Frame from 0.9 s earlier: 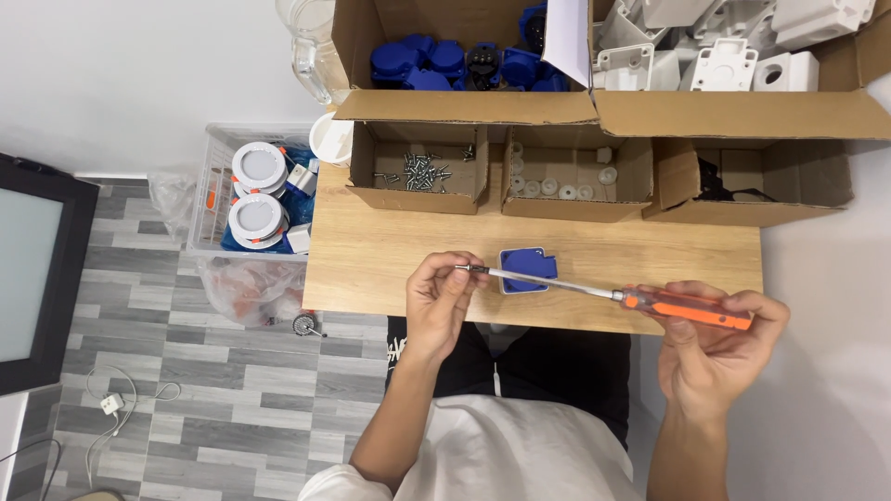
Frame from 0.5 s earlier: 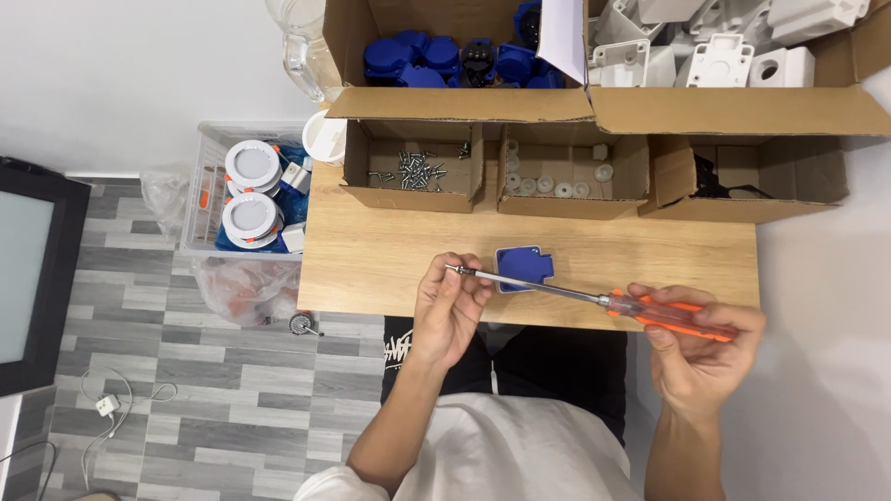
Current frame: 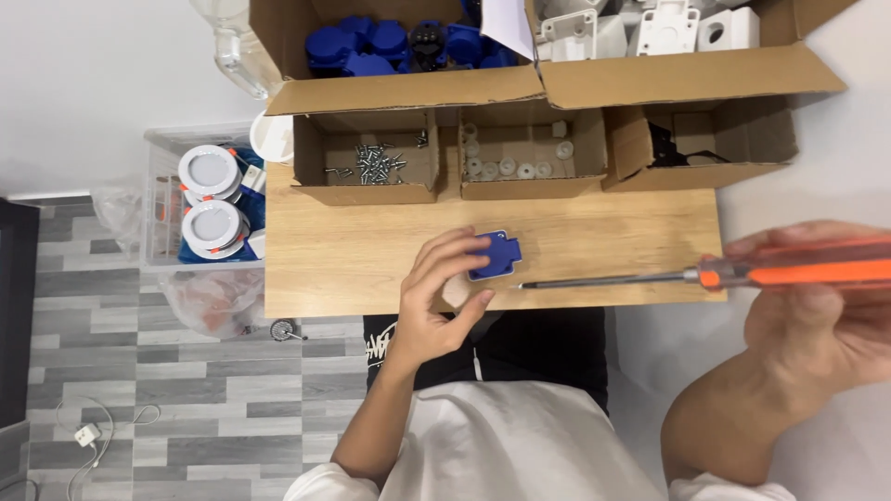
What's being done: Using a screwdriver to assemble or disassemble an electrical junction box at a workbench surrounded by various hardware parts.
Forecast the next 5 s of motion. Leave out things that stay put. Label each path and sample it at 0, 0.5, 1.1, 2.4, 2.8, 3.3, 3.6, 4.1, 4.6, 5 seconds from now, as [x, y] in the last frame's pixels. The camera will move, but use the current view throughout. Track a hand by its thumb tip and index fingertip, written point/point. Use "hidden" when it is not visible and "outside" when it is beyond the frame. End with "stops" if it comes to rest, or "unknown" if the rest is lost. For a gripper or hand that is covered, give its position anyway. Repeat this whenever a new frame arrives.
orange-handled screwdriver: [703, 274] [589, 243] [559, 245] [543, 249] [542, 258] [544, 264] [553, 273] [551, 259] [538, 256] [541, 268]
small silver screw: [518, 287] [509, 268] stops
left hand: [493, 288]/[488, 261] [505, 278]/[506, 237] stops
right hand: [809, 279]/[796, 245] [625, 243]/[706, 160] [521, 235]/[586, 174] [557, 261]/[542, 182] [523, 276]/[554, 206] [510, 283]/[541, 219] [618, 287]/[562, 247] [502, 243]/[551, 193] [566, 275]/[538, 225] [485, 291]/[553, 224]

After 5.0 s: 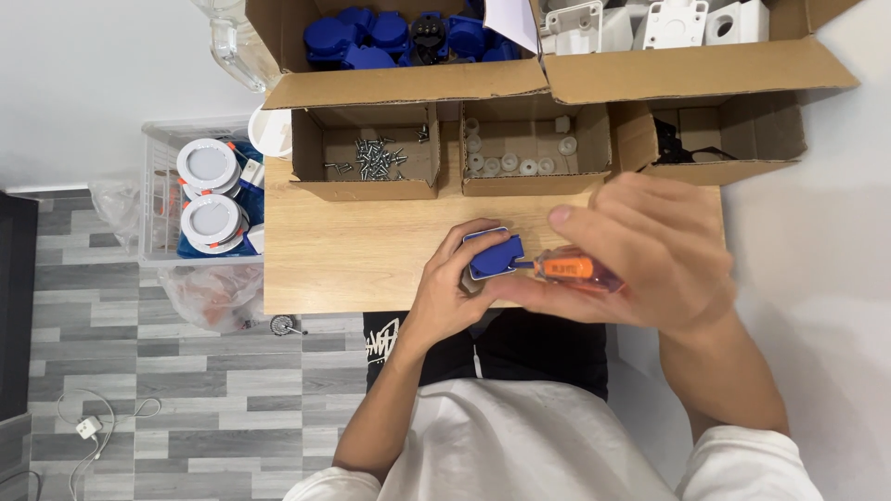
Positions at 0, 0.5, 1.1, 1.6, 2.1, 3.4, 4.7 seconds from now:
orange-handled screwdriver: [547, 266] [555, 257] [555, 259] [553, 263] [551, 254] [537, 264] [453, 128]
right hand: [489, 289]/[561, 221] [595, 280]/[559, 200] [488, 271]/[566, 207] [602, 274]/[550, 241] [510, 245]/[549, 203] [528, 282]/[567, 231] [470, 145]/[501, 116]

